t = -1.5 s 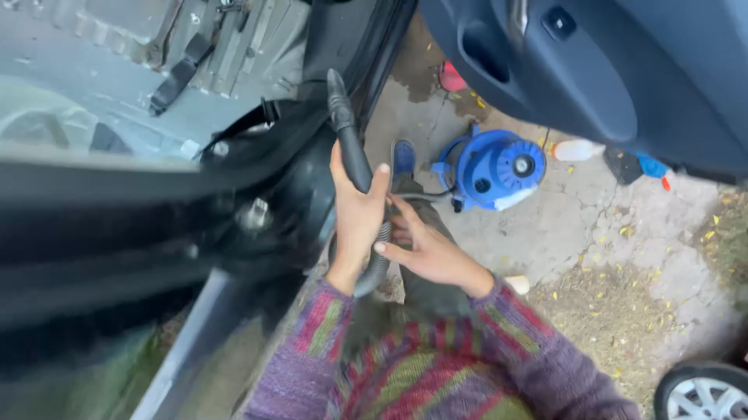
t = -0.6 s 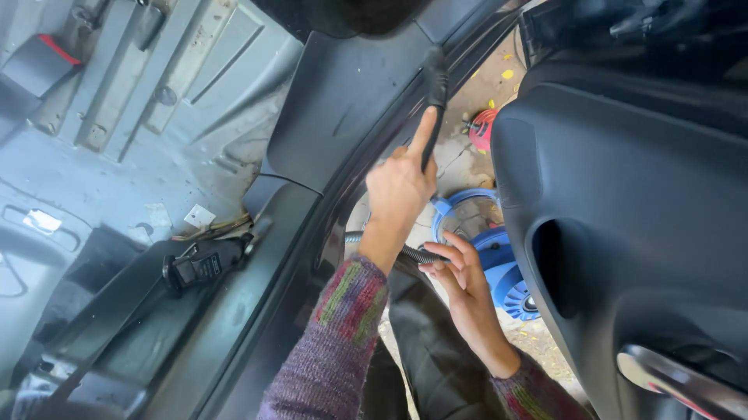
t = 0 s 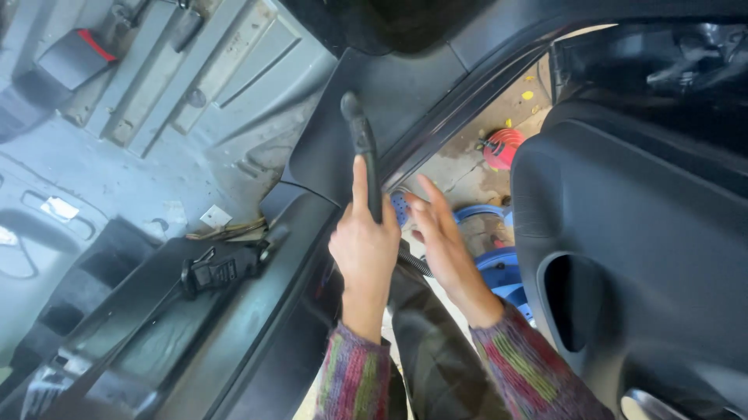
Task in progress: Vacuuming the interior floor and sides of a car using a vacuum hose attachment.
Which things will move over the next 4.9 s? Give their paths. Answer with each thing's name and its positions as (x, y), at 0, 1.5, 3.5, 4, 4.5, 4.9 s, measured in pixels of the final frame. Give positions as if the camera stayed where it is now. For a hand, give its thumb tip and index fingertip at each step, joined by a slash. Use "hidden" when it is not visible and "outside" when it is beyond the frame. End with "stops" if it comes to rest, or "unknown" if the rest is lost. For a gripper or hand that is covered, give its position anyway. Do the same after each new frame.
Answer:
grey ribbed vacuum hose with black nozzle: (372, 177) outside hidden hidden hidden hidden

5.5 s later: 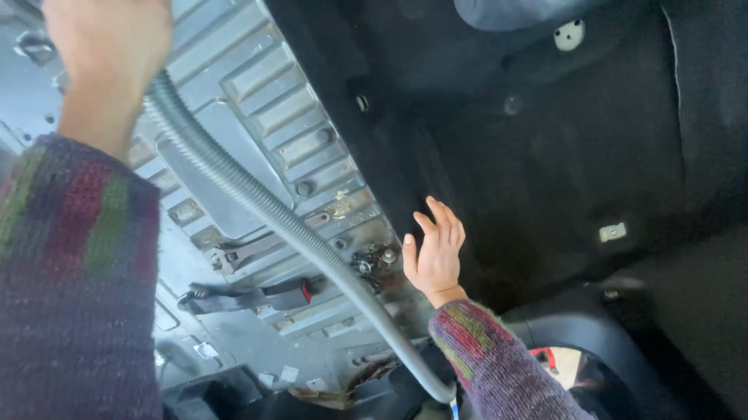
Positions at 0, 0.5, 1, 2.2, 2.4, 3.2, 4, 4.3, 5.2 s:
grey ribbed vacuum hose with black nozzle: (193, 140) (179, 240) (167, 218) (153, 204) (151, 236) (171, 210) (245, 228) (246, 231) (277, 237)
left hand: (167, 16)/outside (222, 85)/(225, 40) (228, 103)/(231, 46) (208, 99)/(211, 49) (225, 121)/(243, 89) (233, 88)/(254, 45) (335, 123)/(357, 87) (330, 127)/(350, 93) (354, 68)/(355, 41)

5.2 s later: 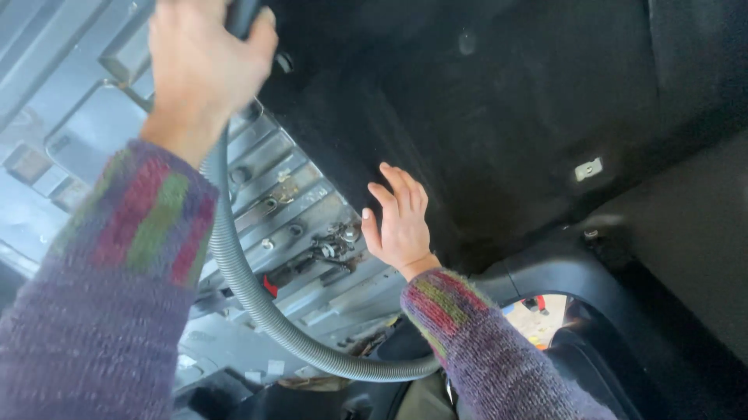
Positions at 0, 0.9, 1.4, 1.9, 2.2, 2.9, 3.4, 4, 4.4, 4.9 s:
grey ribbed vacuum hose with black nozzle: (224, 233) (229, 238) (187, 222) (453, 121) (471, 171) (454, 210) (444, 233) (476, 192) (456, 241) (407, 183)
left hand: (270, 23)/outside (298, 68)/(338, 40) (223, 54)/(224, 35) (432, 202)/(444, 124) unknown
right hand: (367, 207)/(374, 182) (362, 204)/(368, 177) (364, 203)/(370, 176) (477, 57)/(476, 21) outside (437, 10)/outside (395, 63)/(426, 46) (452, 5)/outside (392, 28)/(423, 18) (389, 45)/outside

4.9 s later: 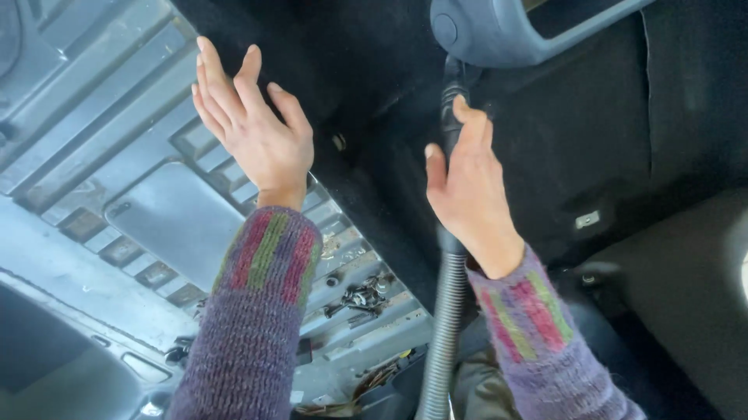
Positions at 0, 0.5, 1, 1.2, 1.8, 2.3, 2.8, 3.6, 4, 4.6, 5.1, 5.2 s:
grey ribbed vacuum hose with black nozzle: (451, 245) (459, 234) (421, 188) (432, 203) (417, 195) (402, 217) (395, 205) (465, 200) (457, 174) (449, 161) (471, 190) (443, 138)
left hand: (271, 92)/(252, 57) (275, 85)/(255, 49) (285, 83)/(266, 50) (277, 67)/(256, 31) (273, 75)/(252, 39) (263, 69)/(244, 33) (262, 74)/(239, 39) (257, 59)/(236, 22) (251, 69)/(242, 28) (255, 91)/(252, 42) (243, 79)/(239, 29) (257, 91)/(254, 44)
right hand: (433, 147)/(458, 101) (433, 140)/(446, 93) (412, 80)/(433, 46) (424, 101)/(445, 67) (412, 90)/(429, 59) (361, 123)/(367, 83) (355, 106)/(349, 75) (431, 103)/(407, 88) (413, 69)/(393, 55) (409, 59)/(386, 48) (431, 100)/(407, 90) (395, 39)/(375, 38)

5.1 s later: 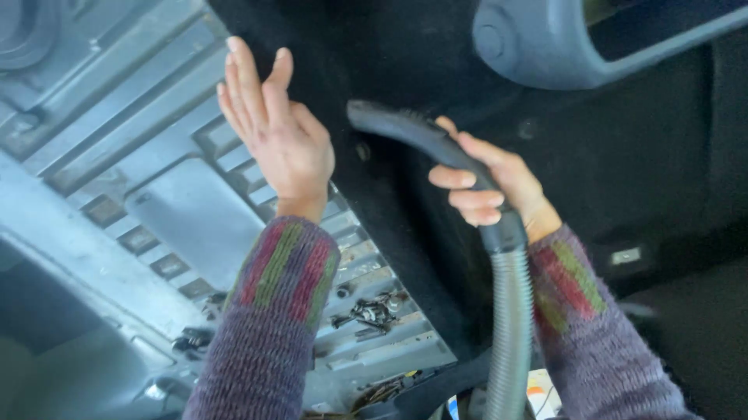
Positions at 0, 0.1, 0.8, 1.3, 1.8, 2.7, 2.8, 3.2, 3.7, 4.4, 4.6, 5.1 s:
grey ribbed vacuum hose with black nozzle: (504, 236) (478, 173) (495, 206) (474, 209) (500, 221) (471, 225) (460, 272) (447, 367) (347, 415) (316, 381) (338, 392) (346, 397)
left hand: (275, 99)/(274, 49) (288, 110)/(288, 64) (278, 110)/(276, 61) (276, 103)/(274, 56) (278, 109)/(282, 67) (283, 109)/(286, 67) (284, 104)/(291, 61) (260, 96)/(269, 55) (367, 318)/(360, 310) (344, 281)/(360, 253) (373, 290)/(377, 276) (377, 301)/(387, 306)
right hand: (469, 136)/(444, 123) (435, 66)/(414, 63) (438, 94)/(414, 77) (460, 96)/(435, 70) (442, 120)/(431, 97) (460, 133)/(467, 106) (432, 182)/(422, 160) (379, 285)/(368, 259) (386, 407)/(392, 362) (476, 396)/(490, 389) (475, 395)/(487, 384) (467, 391)/(476, 380)

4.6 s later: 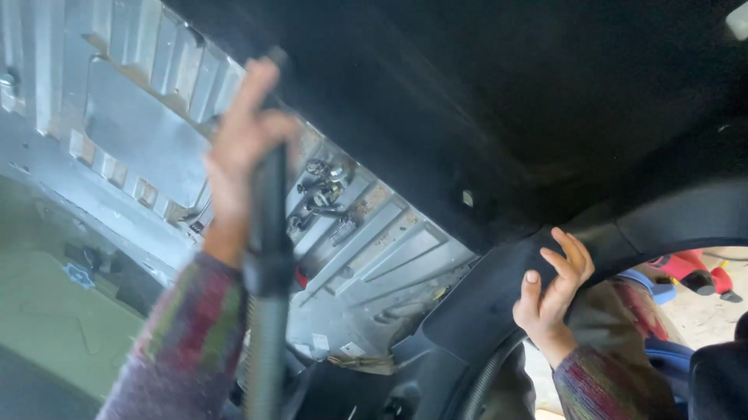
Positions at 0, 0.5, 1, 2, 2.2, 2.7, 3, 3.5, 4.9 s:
grey ribbed vacuum hose with black nozzle: (269, 268) (269, 269) (214, 227) (190, 224) (241, 288) (125, 160) (92, 135) (405, 331) (358, 371)
left hand: (277, 127)/(284, 110) (297, 146)/(308, 147) (239, 95)/(239, 91) (197, 72)/(187, 71) (258, 160)/(252, 160) (138, 37)/(125, 28) outside (416, 278)/(418, 271) (379, 341)/(382, 331)
right hand: (526, 271)/(542, 253) (511, 268)/(525, 251) (506, 271)/(519, 254) (506, 264)/(518, 245) (515, 265)/(525, 247) (510, 267)/(521, 250) (509, 267)/(521, 250) (526, 267)/(539, 250) (524, 256)/(538, 239)

